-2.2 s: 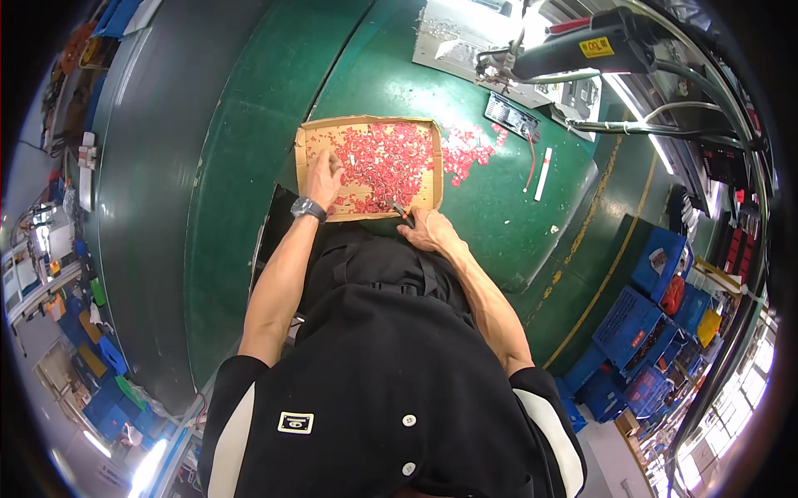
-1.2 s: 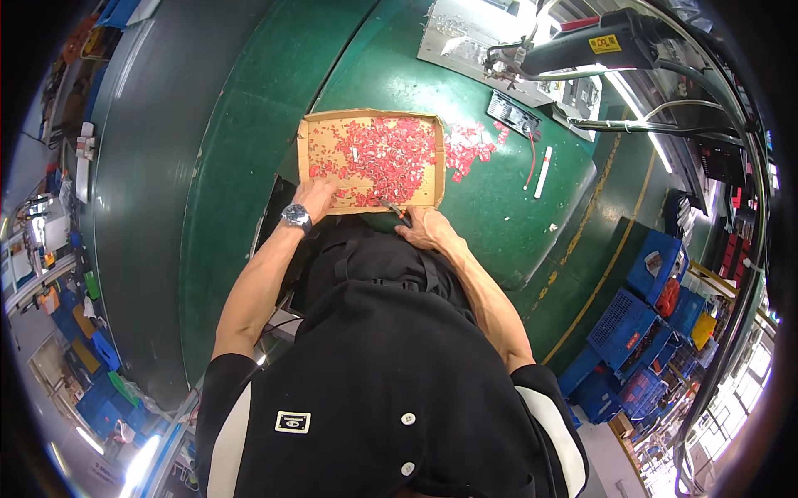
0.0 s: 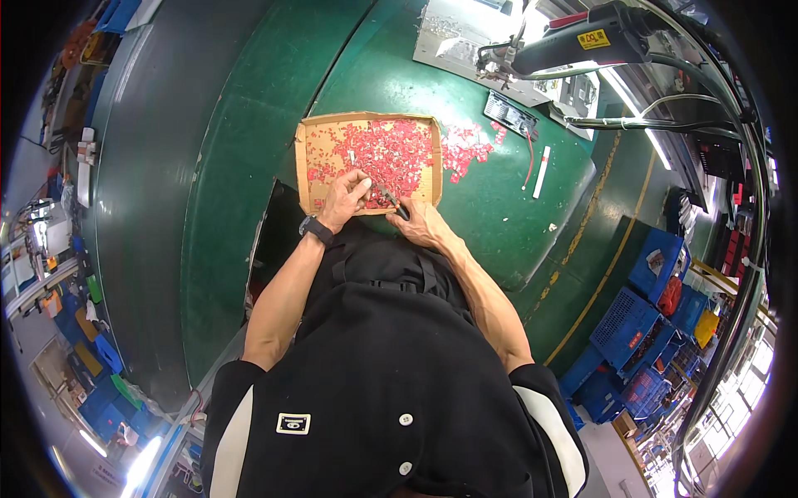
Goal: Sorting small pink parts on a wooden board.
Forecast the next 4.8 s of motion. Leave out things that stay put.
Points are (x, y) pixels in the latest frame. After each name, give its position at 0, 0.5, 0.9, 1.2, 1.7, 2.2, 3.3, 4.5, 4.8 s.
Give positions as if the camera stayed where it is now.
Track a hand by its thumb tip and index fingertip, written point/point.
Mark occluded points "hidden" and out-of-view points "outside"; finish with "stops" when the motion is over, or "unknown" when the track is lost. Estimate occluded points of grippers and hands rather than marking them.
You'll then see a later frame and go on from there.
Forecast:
left hand: (370, 180)/(371, 186) (371, 179)/(372, 184) (370, 178)/(368, 182) (339, 164)/(344, 176) (424, 137)/(434, 145) (353, 160)/(353, 157) (353, 187)/(355, 181) (311, 180)/(309, 180) (312, 178)/(306, 166)
right hand: (389, 216)/(402, 210) (389, 216)/(402, 210) (394, 212)/(410, 208) (401, 224)/(418, 218) (397, 228)/(412, 217) (401, 225)/(414, 216) (392, 223)/(404, 212) (405, 219)/(419, 206) (401, 221)/(414, 212)

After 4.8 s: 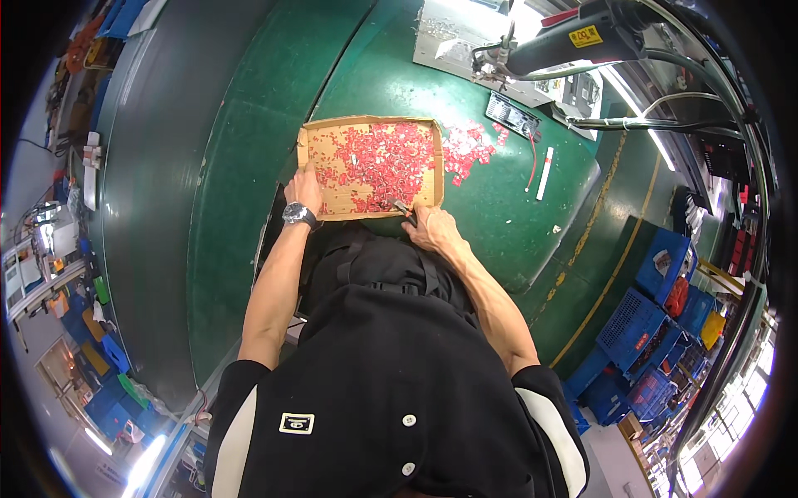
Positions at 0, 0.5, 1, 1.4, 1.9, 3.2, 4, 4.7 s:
left hand: (316, 181)/(309, 169) (319, 182)/(314, 176) (337, 164)/(342, 166) (364, 177)/(365, 177) (373, 184)/(374, 185) (413, 134)/(443, 147) (314, 202)/(313, 194) (340, 195)/(339, 190)

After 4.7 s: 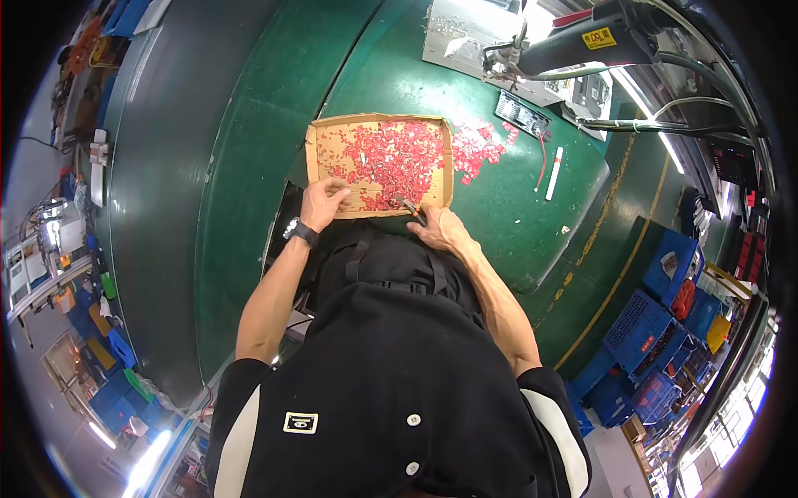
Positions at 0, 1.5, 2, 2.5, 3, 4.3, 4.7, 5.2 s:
small cutting pliers: (415, 212) (427, 212) (440, 220) (444, 213) (432, 217) (433, 219) (443, 220) (465, 216)
left hand: (348, 193)/(347, 188) (436, 167)/(435, 167) (378, 194)/(393, 173) (361, 179)/(367, 169) (402, 176)/(401, 168) (350, 175)/(347, 174) (410, 177)/(408, 174) (343, 167)/(339, 164)
right hand: (410, 225)/(422, 214) (423, 225)/(438, 218) (437, 230)/(453, 227) (438, 226)/(451, 221) (426, 229)/(441, 226) (423, 230)/(435, 233) (430, 226)/(446, 227) (451, 223)/(461, 223)

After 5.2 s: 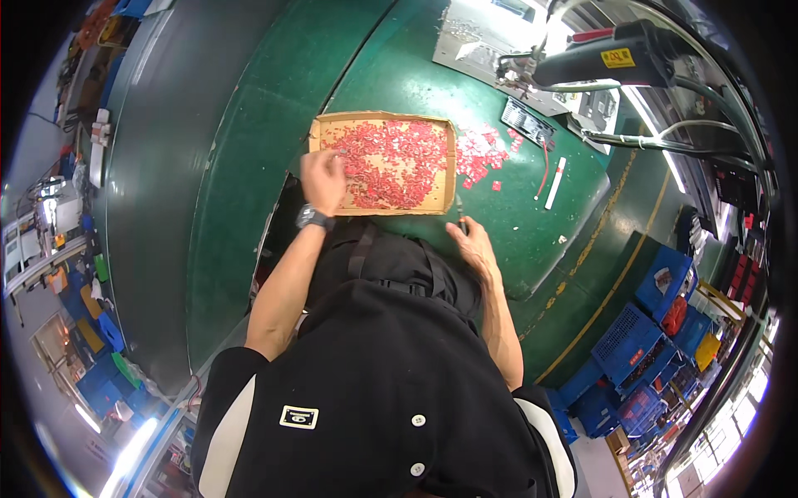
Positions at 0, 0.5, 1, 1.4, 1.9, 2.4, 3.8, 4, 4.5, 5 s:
shallow cardboard tray of pink pieces: (382, 163) (382, 163) (382, 163) (382, 163) (382, 163) (382, 163) (382, 163) (380, 163) (382, 165) (367, 174)
small cutting pliers: (461, 218) (478, 220) (481, 221) (486, 222) (452, 211) (402, 205) (489, 185) (483, 192) (472, 220) hidden
left hand: (340, 164)/(336, 161) (314, 187)/(317, 195) (348, 178)/(349, 168) (333, 164)/(339, 166) (356, 176)/(361, 180) (376, 184)/(377, 185) (322, 180)/(313, 180) (311, 184)/(303, 190) (319, 190)/(322, 198) (304, 203)/(314, 206)
right hand: (446, 224)/(457, 224) (470, 231)/(487, 223) (473, 229)/(489, 225) (476, 225)/(488, 228) (439, 214)/(448, 213) (397, 216)/(410, 212) (479, 181)/(483, 186) (471, 193)/(481, 198) (462, 219)/(481, 207) (425, 178)/(422, 171)

